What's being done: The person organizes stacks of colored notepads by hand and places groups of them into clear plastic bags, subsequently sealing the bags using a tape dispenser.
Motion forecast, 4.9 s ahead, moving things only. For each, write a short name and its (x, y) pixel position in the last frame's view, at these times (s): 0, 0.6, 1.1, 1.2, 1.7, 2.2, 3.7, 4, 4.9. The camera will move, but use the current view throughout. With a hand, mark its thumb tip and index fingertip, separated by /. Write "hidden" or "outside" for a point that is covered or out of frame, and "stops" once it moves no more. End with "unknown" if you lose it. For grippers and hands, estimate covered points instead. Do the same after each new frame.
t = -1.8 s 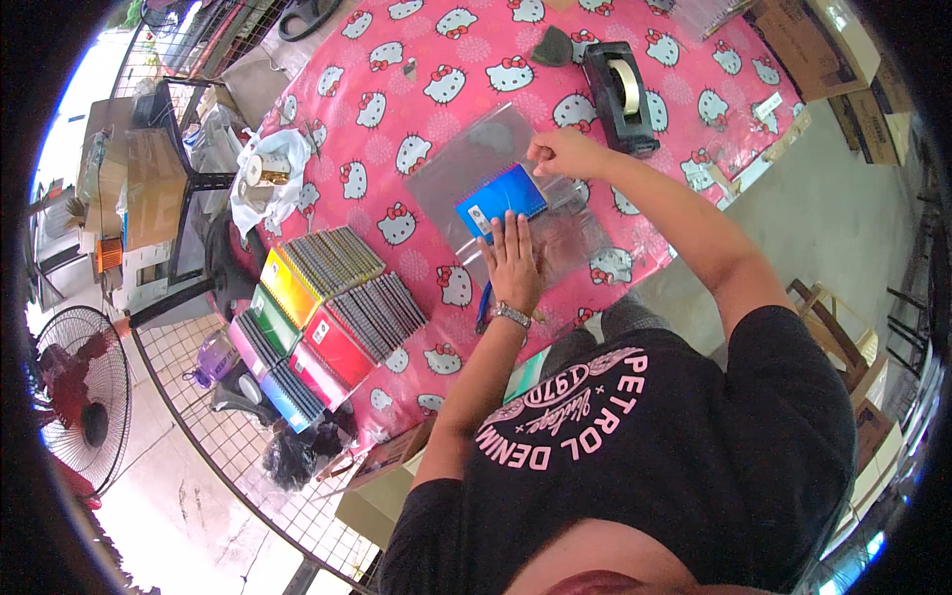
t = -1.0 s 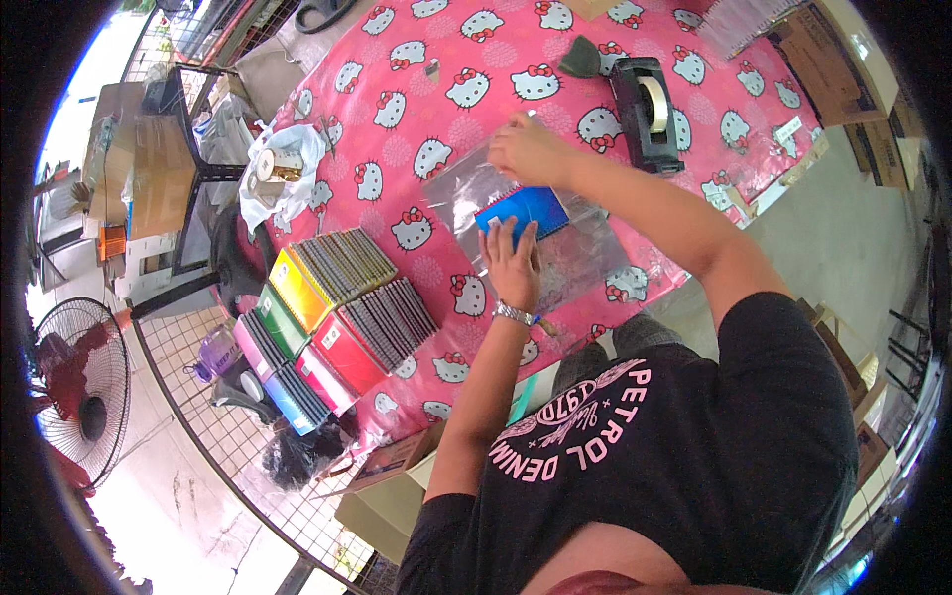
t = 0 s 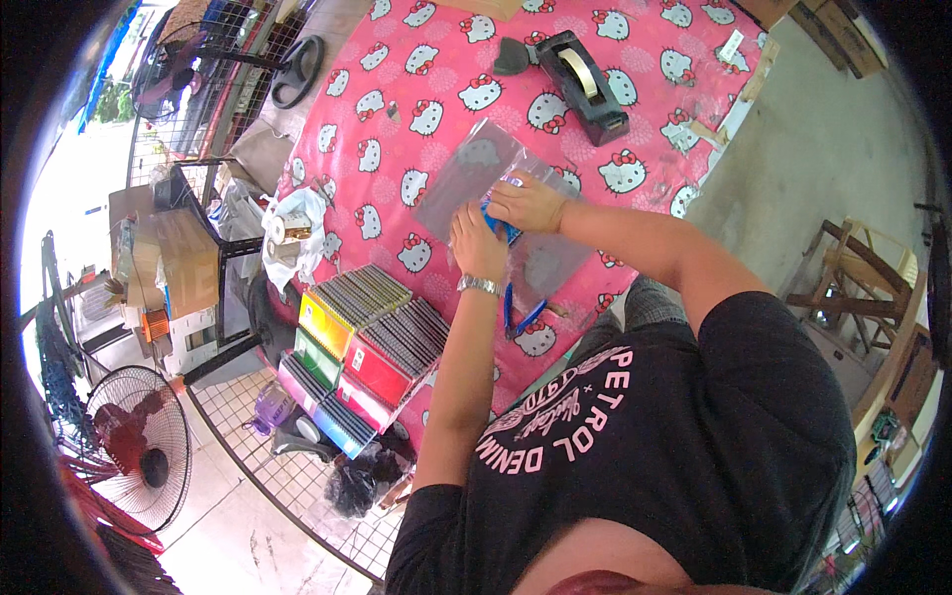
stack of spiral notepads with blue cover: (503, 214) (506, 208) (504, 204) (501, 207) (505, 208) (505, 216) (525, 245) (524, 246) (526, 238)
clear plastic wrapping sheet: (503, 208) (508, 204) (506, 201) (501, 204) (505, 206) (504, 213) (525, 245) (524, 246) (526, 238)
left hand: (492, 219)/(484, 212) (486, 214)/(484, 212) (499, 225)/(494, 215) (498, 226)/(489, 213) (526, 228)/(496, 210) (525, 240)/(500, 221) (503, 255)/(501, 230) (504, 253)/(505, 231) (518, 255)/(504, 257)
right hand: (502, 214)/(491, 208) (516, 247)/(503, 223) (505, 273)/(502, 225) (532, 229)/(533, 190) (618, 113)/(618, 116) (503, 209)/(512, 207) (543, 235)/(525, 224) (530, 237)/(519, 228) (610, 97)/(624, 99)

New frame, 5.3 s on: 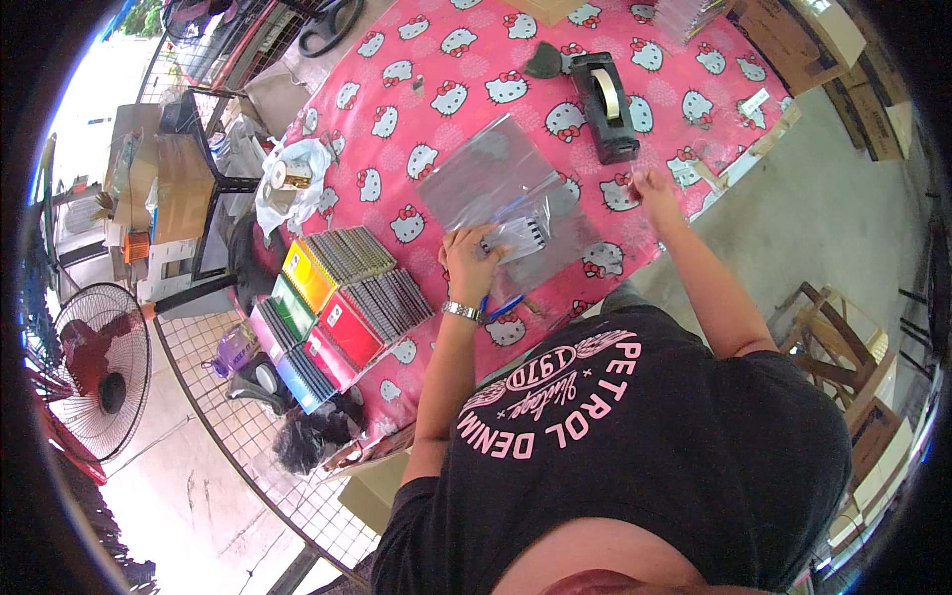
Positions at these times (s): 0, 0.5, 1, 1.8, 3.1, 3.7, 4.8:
stack of spiral notepads with blue cover: (515, 235) (515, 235) (482, 242) (512, 237) (514, 243) (519, 241) (512, 234)
clear plastic wrapping sheet: (515, 235) (515, 235) (482, 243) (512, 236) (514, 243) (519, 241) (512, 235)
left hand: (507, 250)/(493, 228) (509, 243)/(497, 224) (516, 296)/(519, 295) (451, 241)/(454, 229) (493, 231)/(488, 226) (504, 256)/(503, 236) (501, 238)/(489, 218)
right hand: (635, 172)/(632, 175) (517, 225)/(521, 192) (502, 261)/(472, 216) (542, 221)/(527, 198) (508, 254)/(502, 236) (538, 241)/(527, 228) (624, 137)/(623, 141)

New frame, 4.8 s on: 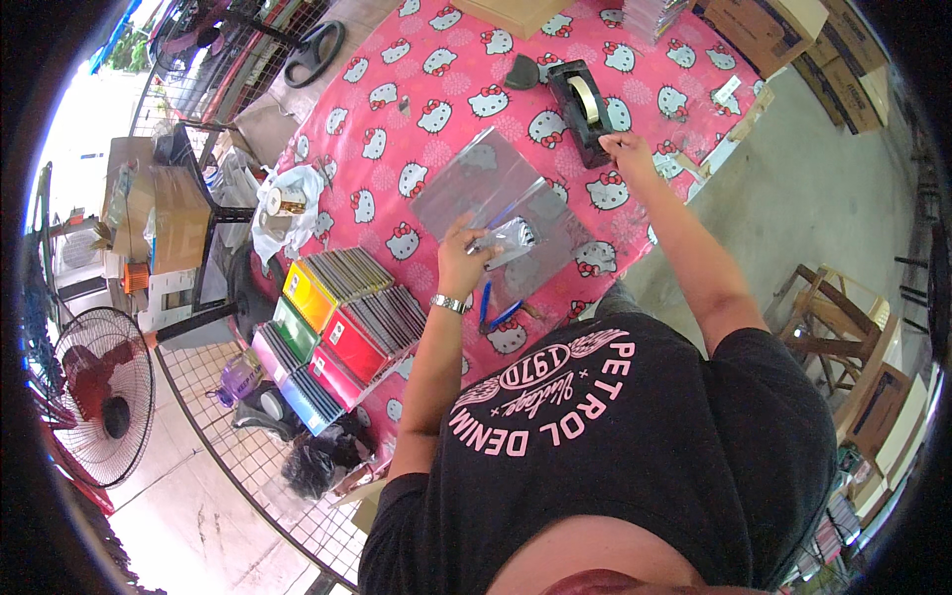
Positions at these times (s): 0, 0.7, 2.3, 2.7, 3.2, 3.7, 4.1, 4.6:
stack of spiral notepads with blue cover: (504, 239) (507, 233) outside outside stops
clear plastic wrapping sheet: (504, 239) (506, 232) outside outside hidden hidden hidden hidden
green and yellow spiral notepads: hidden hidden hidden (289, 340) (295, 329) (294, 335) (306, 300) (263, 321)
left hand: (494, 247)/(481, 229) (496, 247)/(480, 224) (461, 299)/(463, 293) (255, 370)/(252, 367) (282, 336)/(267, 344) (284, 329)/(266, 337) (278, 342)/(268, 338) (303, 392)/(292, 392)
right hand: (604, 138)/(603, 142) (498, 232)/(502, 210) outside (336, 297)/(322, 279) (298, 313)/(295, 285) (278, 315)/(273, 298) (315, 292)/(319, 250) (270, 320)/(270, 295)

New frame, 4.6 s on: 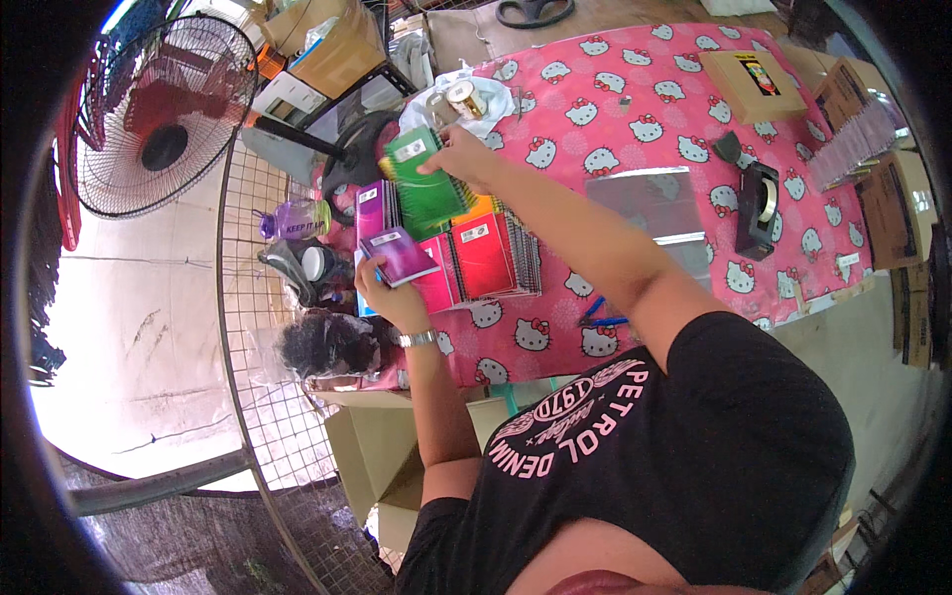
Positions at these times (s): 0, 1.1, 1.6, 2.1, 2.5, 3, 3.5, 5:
stack of assorted colored spiral notepads: (399, 256) (451, 347) (453, 362) (468, 372) (557, 296) (638, 249) (637, 260) (649, 234)
green and yellow spiral notepads: (422, 168) (479, 329) (483, 341) (498, 345) hidden hidden hidden hidden
red spiral notepad: (483, 256) (448, 347) (455, 370) (503, 376) hidden hidden hidden hidden
pink spiral notepad: (434, 277) (434, 272) (417, 335) (464, 373) hidden hidden hidden hidden
blue spiral notepad: (379, 277) (379, 277) (370, 281) (390, 314) (554, 299) hidden hidden (650, 232)
left hand: (397, 263)/(387, 256) (437, 364)/(450, 345) (435, 386)/(446, 362) (460, 383)/(470, 363) (563, 317)/(551, 297) (642, 279)/(617, 237) (643, 283)/(625, 242) (623, 232)/(622, 232)
right hand: (425, 174)/(432, 156) (433, 275)/(453, 236) (405, 318)/(389, 289) (423, 333)/(408, 331) (593, 301)/(575, 250) (649, 274)/(653, 225) (643, 276)/(649, 236) (679, 234)/(676, 237)

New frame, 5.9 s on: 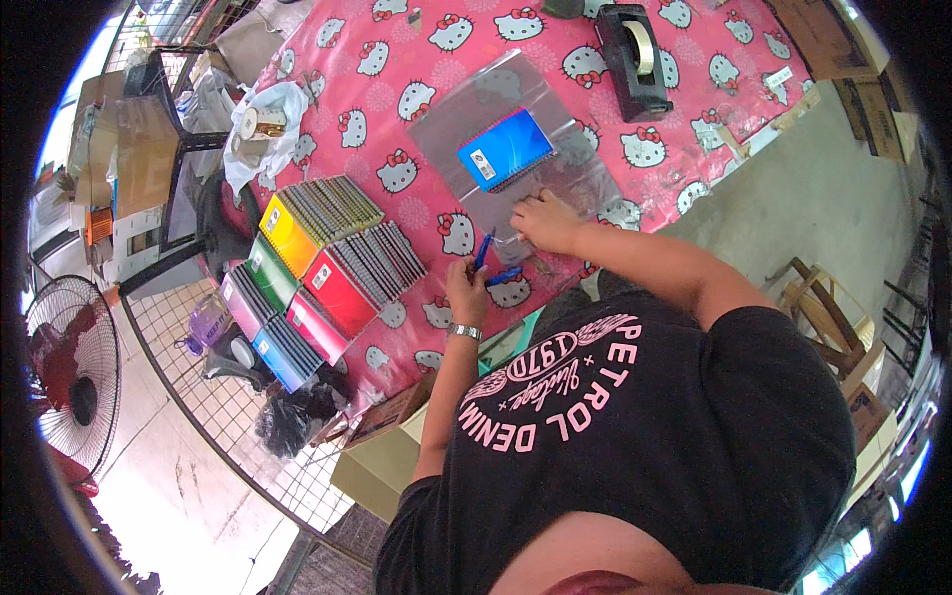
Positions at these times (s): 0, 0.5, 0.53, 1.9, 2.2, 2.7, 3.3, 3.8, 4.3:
clear plastic wrapping sheet: (513, 161) (507, 154) (504, 154) (498, 151) (503, 148) (513, 143) (501, 143) (498, 148) (498, 155)
left hand: (484, 269)/(474, 261) (477, 211)/(464, 198) (470, 209)/(459, 197) (499, 162)/(484, 141) (478, 183)/(467, 159) (494, 156)/(489, 143) (493, 163)/(485, 146) (506, 184)/(488, 150) (512, 183)/(499, 158)
right hand: (521, 235)/(522, 225) (515, 206)/(506, 186) (524, 190)/(515, 171) (505, 144)/(490, 132) (515, 156)/(505, 141) (520, 209)/(514, 175) (603, 121)/(615, 105) (645, 134)/(642, 137) (513, 156)/(510, 143)

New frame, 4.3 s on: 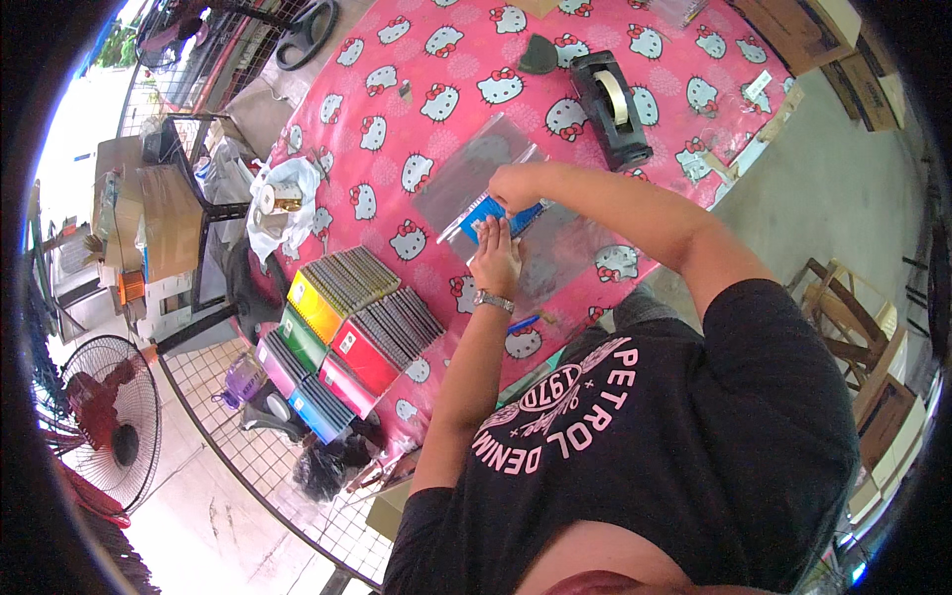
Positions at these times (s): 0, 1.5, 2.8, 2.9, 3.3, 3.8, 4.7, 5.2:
stack of assorted colored spiral notepads: (498, 219) (532, 245) (533, 241) (533, 235) (534, 238) (538, 234) (528, 252) (532, 262)
clear plastic wrapping sheet: (498, 216) (532, 245) (533, 241) (533, 235) (534, 238) (538, 234) (528, 252) (532, 262)
left hand: (514, 241)/(500, 218) (471, 242)/(505, 218) (525, 253)/(517, 247) (523, 252)/(514, 246) (526, 252)/(517, 223) (527, 251)/(518, 219) (521, 270)/(502, 240) (494, 261)/(489, 242)
right hand: (512, 216)/(508, 203) (585, 210)/(562, 199) (545, 231)/(553, 224) (577, 183)/(584, 179) (636, 174)/(636, 180) (532, 228)/(542, 198) (545, 266)/(540, 217) (567, 239)/(554, 219)

